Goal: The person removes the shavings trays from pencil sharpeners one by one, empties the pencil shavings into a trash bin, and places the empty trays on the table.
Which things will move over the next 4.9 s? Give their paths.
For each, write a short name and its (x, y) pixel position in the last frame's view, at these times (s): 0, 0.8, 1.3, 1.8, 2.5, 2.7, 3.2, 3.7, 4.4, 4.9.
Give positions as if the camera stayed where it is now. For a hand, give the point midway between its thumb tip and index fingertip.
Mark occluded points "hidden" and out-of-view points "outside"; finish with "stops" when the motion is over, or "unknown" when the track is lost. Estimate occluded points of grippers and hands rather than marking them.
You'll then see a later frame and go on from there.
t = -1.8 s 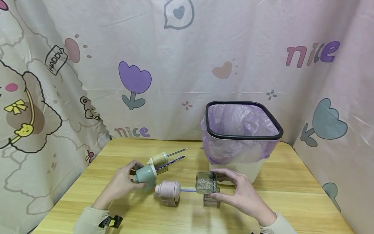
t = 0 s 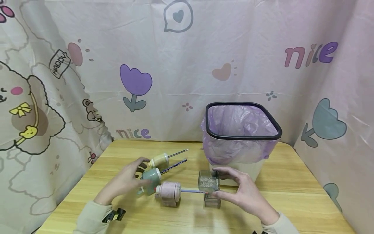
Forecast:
clear gray-green shavings tray: (209, 181) (225, 172) (244, 157) (257, 138) (258, 120) (256, 118) (253, 120) stops
left hand: (147, 173) (172, 152) (193, 147) (204, 140) (207, 133) stops
right hand: (210, 183) (228, 174) (248, 161) (262, 143) (263, 121) (260, 119) (255, 120) (254, 120) (251, 120) (250, 120)

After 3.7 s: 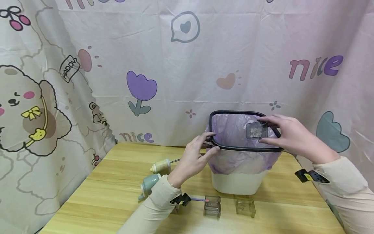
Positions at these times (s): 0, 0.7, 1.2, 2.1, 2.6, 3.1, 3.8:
clear gray-green shavings tray: (257, 130) (256, 130) (255, 130) (256, 131) (261, 129) (280, 128) (305, 150)
right hand: (257, 130) (254, 130) (253, 130) (253, 129) (263, 129) (285, 131) (309, 154)

